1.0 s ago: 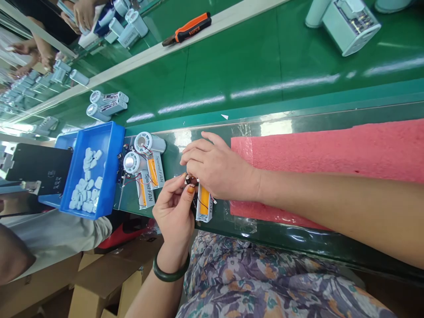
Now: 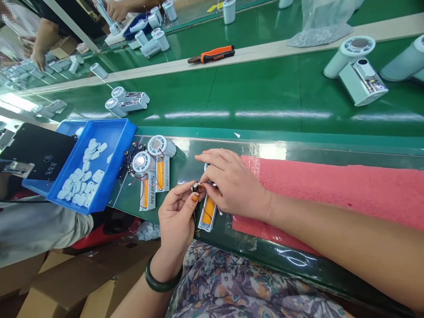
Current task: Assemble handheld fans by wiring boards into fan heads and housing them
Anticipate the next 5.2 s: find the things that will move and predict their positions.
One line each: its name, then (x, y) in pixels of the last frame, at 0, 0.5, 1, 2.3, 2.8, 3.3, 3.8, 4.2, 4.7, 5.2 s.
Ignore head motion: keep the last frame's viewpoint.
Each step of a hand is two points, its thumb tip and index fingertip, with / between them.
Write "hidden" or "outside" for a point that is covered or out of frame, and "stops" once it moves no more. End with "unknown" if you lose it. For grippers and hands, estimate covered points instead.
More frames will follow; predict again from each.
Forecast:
small black circuit board: (197, 188) (199, 187) (200, 187) (201, 186) (202, 188) (198, 195) (202, 201) (204, 201) (202, 201) (200, 197)
left hand: (199, 194)/(192, 185) (204, 194)/(195, 184) (205, 194)/(195, 184) (206, 194)/(198, 185) (206, 196)/(197, 184) (202, 202)/(195, 186) (207, 204)/(202, 201) (207, 202)/(201, 199) (204, 202)/(203, 202) (200, 201)/(196, 188)
right hand: (206, 183)/(203, 186) (206, 182)/(200, 184) (207, 181)/(197, 181) (206, 180)/(198, 182) (228, 188)/(211, 171) (210, 187)/(205, 192) (209, 192)/(209, 198) (210, 192)/(208, 196) (210, 196)/(208, 199) (212, 193)/(209, 198)

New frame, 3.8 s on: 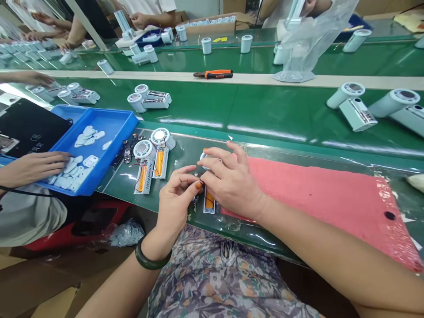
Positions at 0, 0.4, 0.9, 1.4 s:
left hand: (203, 184)/(198, 184) (202, 182)/(197, 181) (200, 182)/(199, 184) (197, 181)/(193, 172)

